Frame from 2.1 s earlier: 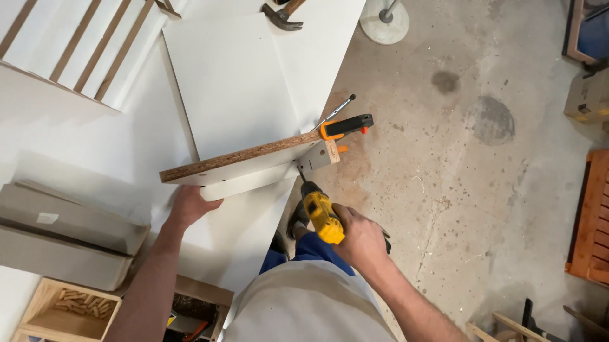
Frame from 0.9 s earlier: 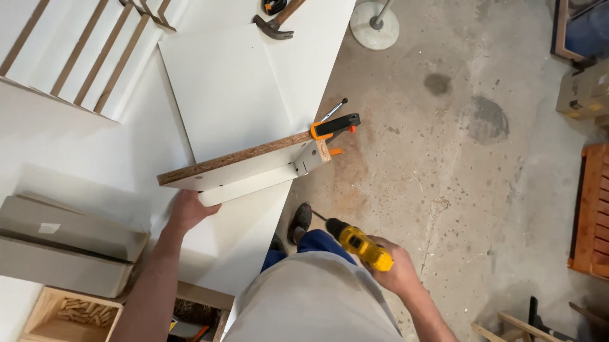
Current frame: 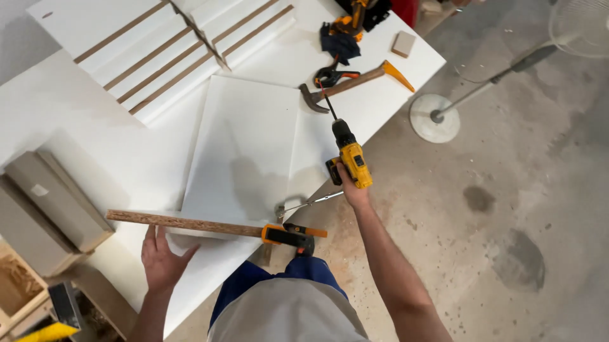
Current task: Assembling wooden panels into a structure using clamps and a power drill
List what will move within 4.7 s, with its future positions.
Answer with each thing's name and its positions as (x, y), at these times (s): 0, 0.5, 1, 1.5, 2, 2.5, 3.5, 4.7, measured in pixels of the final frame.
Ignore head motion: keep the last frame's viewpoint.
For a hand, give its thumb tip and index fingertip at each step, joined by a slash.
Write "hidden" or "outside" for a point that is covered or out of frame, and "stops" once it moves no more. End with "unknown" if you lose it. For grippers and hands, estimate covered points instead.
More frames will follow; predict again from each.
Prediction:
yellow cordless drill: (351, 160) (332, 125) (336, 118) stops
metal locking C-clamp pliers: (309, 202) (309, 202) (319, 195) (315, 195) (315, 195) (313, 200) (386, 179) (393, 53)
small white wood block: hidden hidden hidden hidden hidden hidden (296, 189) (369, 100)
left hand: (200, 248)/(162, 224) (263, 293)/(249, 287) (336, 236)/(332, 235) (322, 183)/(317, 191) (319, 187)/(316, 192) (325, 190)/(321, 195) (308, 192)/(301, 183) (391, 111)/(378, 111)
right hand: (340, 166)/(343, 159) (324, 133)/(327, 124) (348, 178)/(343, 180) (345, 184)/(331, 189) (337, 190)/(328, 194) (347, 200)/(331, 196) (417, 182)/(398, 176) (409, 60)/(403, 36)

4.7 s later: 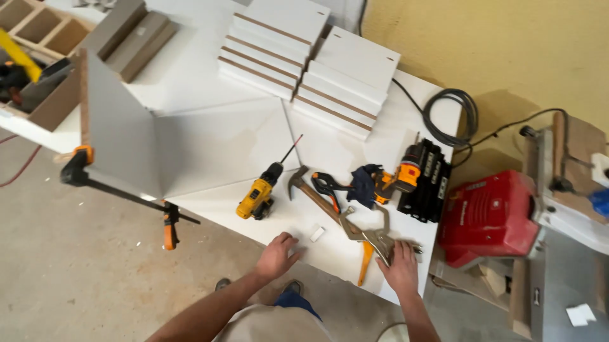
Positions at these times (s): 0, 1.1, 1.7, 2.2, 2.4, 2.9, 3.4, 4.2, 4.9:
long black and orange bar clamp: (124, 193) (124, 193) (154, 209) (157, 217) (157, 214) (87, 231) (35, 85) (99, 94) (109, 105)
left hand: (299, 254)/(296, 242) (65, 246)/(70, 241) (69, 121)/(76, 118) (84, 158)/(94, 157) (78, 162)/(87, 162) (65, 201)/(67, 204) (11, 155)/(27, 174) (53, 138)/(53, 148) (63, 148)/(58, 142)
right hand: (377, 259)/(397, 240) (139, 234)/(161, 233) (148, 214)/(152, 221) (147, 215)/(155, 220) (147, 216)/(157, 214) (104, 228)/(115, 218) (6, 118)/outside (114, 213)/(119, 217) (155, 205)/(150, 203)

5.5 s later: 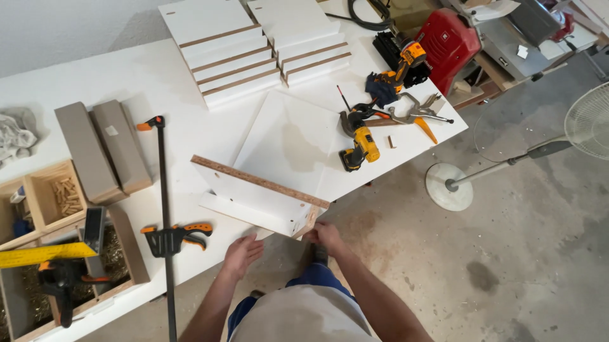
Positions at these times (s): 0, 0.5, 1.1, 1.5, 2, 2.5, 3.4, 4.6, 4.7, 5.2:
yellow cordless drill: (364, 143) (363, 141) (372, 60) (373, 58) (369, 61) stops
white L-shaped panel assembly: (271, 176) (268, 183) (277, 194) (275, 197) (302, 200) (303, 190) (299, 176) (300, 169) (297, 166) (294, 159)
left hand: (256, 233)/(255, 236) (267, 232)/(273, 234) (304, 274)/(304, 269) (281, 256)/(284, 244) (319, 251)/(320, 240) (340, 221)/(342, 214) (287, 242)/(300, 229) (326, 212)/(329, 213) (328, 205)/(332, 206) (321, 206)/(312, 203)
right hand: (317, 220)/(314, 223) (355, 151)/(357, 145) (360, 69)/(366, 74) (367, 84)/(374, 74) (340, 175)/(336, 162) (315, 154)/(304, 142) (360, 164)/(352, 159) (338, 135)/(333, 138) (335, 131)/(329, 133) (341, 148)/(336, 141)

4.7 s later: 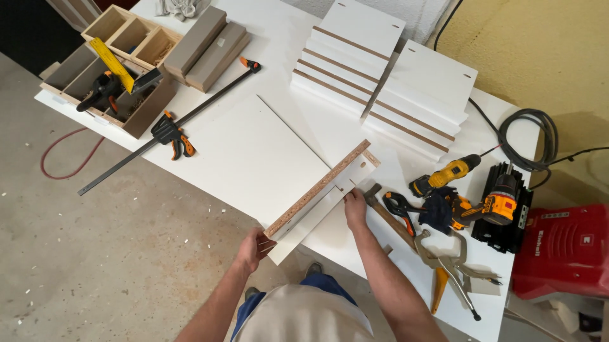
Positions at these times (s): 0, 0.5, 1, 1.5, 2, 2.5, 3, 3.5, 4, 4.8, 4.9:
white L-shaped panel assembly: (285, 182) (288, 175) (295, 178) (290, 189) (294, 183) (303, 181) stops
metal locking C-clamp pliers: (451, 263) (451, 263) (451, 263) (451, 263) (451, 263) (451, 263) (451, 263) (451, 263) (454, 269) (459, 268) (456, 276)
left hand: (262, 232)/(266, 236) (262, 227)/(262, 219) (266, 231)/(282, 213) (266, 243)/(287, 224) (286, 262)/(295, 230) (297, 253)/(296, 227) (180, 184)/(176, 180) (171, 183)/(168, 177) (199, 219)/(187, 211) (287, 272)/(280, 266) (292, 264)/(281, 261)
right hand: (350, 195)/(345, 192) (334, 211)/(341, 202) (303, 225)/(311, 221) (306, 239)/(313, 238) (309, 241)/(313, 242) (309, 242)/(314, 242) (325, 257)/(325, 256) (373, 298)/(368, 299) (448, 291)/(467, 275) (463, 287)/(477, 273) (464, 296)/(476, 281)

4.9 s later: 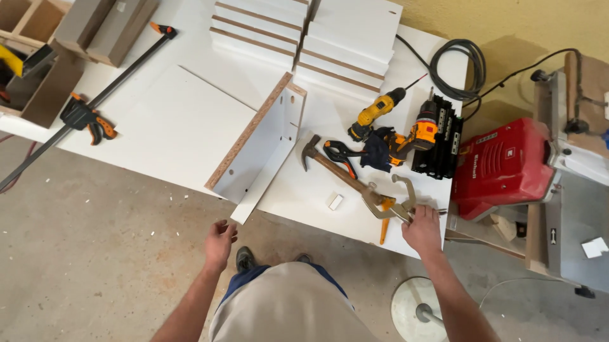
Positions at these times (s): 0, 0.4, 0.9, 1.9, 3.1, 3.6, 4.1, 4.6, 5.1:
metal locking C-clamp pliers: (400, 208) (344, 238) (313, 262) (378, 250) (313, 200) stops
small white wood block: (335, 201) (335, 201) (335, 201) (336, 196) (200, 203) (213, 162) stops
black and orange spring clamp: (340, 154) (340, 154) (340, 154) (340, 154) (340, 154) (340, 154) (340, 154) (338, 148) (289, 239)
left hand: (234, 223)/(226, 223) (235, 216)/(231, 216) (250, 223)/(246, 220) (335, 204)/(331, 195) (199, 208)/(198, 198) (209, 171)/(208, 163) (236, 221)/(226, 193) (252, 215)/(229, 195) (251, 213)/(232, 195)
right hand: (406, 224)/(415, 208) (349, 265)/(348, 253) (324, 286)/(319, 278) (378, 278)/(379, 264) (305, 213)/(314, 199) (242, 208)/(253, 204) (323, 175)/(328, 168) (342, 165)/(353, 152) (291, 256)/(289, 252)

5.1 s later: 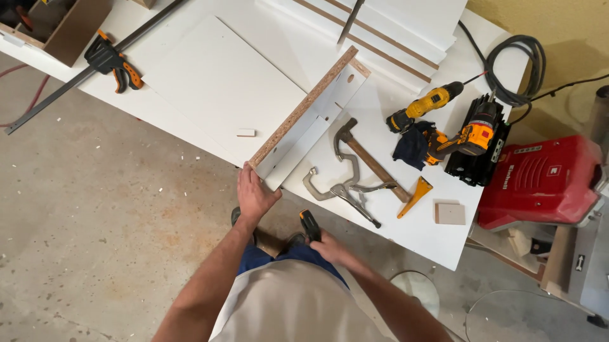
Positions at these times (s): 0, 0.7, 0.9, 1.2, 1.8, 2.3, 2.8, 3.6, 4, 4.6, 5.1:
black and orange spring clamp: (310, 226) (289, 204) (290, 200) (284, 192) (286, 193) (285, 193) (284, 192) (286, 199) stops
right hand: (311, 244)/(308, 239) (283, 218)/(295, 220) (283, 213)/(293, 215) (276, 209)/(286, 213) (281, 208)/(287, 218) (286, 201)/(290, 217) (284, 203)/(292, 217) (298, 192)/(301, 194) (298, 165)/(303, 161) (294, 162)/(298, 163) (294, 164)/(297, 164)

